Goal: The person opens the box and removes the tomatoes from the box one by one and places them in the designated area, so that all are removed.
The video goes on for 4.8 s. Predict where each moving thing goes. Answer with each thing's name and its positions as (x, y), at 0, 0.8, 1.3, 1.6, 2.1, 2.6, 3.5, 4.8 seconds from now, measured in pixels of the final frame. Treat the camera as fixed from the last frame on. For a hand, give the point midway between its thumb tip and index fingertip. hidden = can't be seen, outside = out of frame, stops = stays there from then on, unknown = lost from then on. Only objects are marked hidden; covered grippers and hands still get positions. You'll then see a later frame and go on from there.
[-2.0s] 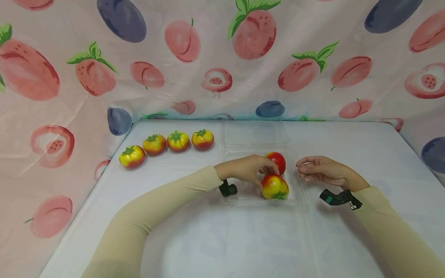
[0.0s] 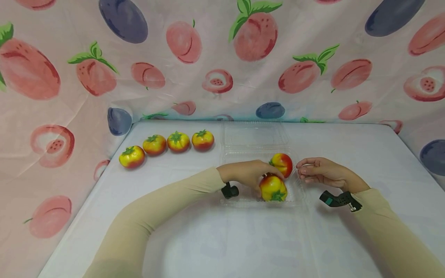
red and yellow tomato: (273, 189) (272, 187) (270, 176) (265, 168) (256, 156) (243, 142) (211, 138) (196, 150)
left hand: (274, 188) (273, 185) (270, 174) (265, 165) (255, 154) (240, 141) (209, 138) (195, 150)

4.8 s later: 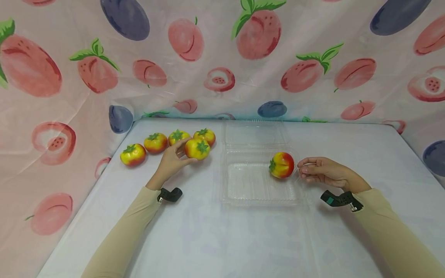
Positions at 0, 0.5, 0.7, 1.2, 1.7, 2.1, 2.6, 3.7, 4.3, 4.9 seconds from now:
red and yellow tomato: (197, 149) (195, 152) (194, 152) (193, 154) (192, 154) stops
left hand: (196, 149) (194, 152) (193, 152) (191, 153) (190, 153) (188, 154) (185, 154) (185, 154) (183, 153) (178, 148)

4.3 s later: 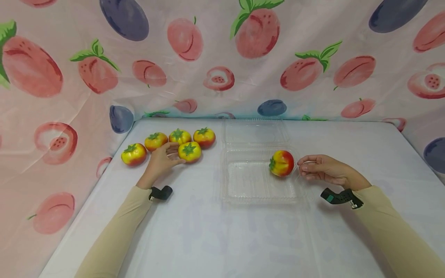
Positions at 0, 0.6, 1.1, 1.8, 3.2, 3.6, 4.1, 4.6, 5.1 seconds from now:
left hand: (184, 152) (179, 148) (177, 146) (193, 139) (244, 139) (259, 142) (276, 147) (283, 154) (285, 156)

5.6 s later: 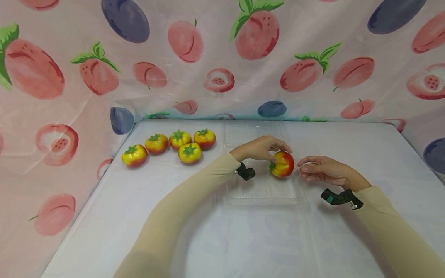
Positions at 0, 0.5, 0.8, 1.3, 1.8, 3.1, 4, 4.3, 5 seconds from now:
left hand: (285, 158) (284, 159) (283, 159) (280, 158) (279, 159) (276, 162) (276, 164) (277, 165) (279, 167)

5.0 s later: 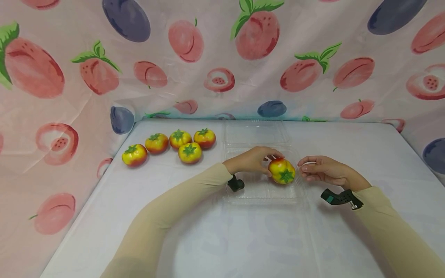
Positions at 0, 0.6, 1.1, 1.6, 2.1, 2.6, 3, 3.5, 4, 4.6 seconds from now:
red and yellow tomato: (282, 171) (282, 172) (282, 171) (282, 172) (283, 171) (282, 165) (276, 160) (263, 152) (255, 147) (237, 143)
left hand: (279, 167) (282, 169) (280, 167) (280, 169) (281, 169) (279, 164) (274, 158) (261, 151) (251, 146) (234, 141)

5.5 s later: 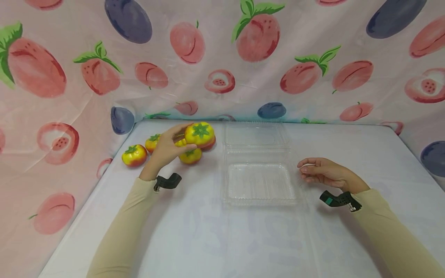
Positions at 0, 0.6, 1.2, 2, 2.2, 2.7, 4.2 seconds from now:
red and yellow tomato: (200, 135) (175, 136) (164, 143) (163, 151) (164, 153) stops
left hand: (197, 134) (173, 136) (162, 143) (162, 152) (162, 153) stops

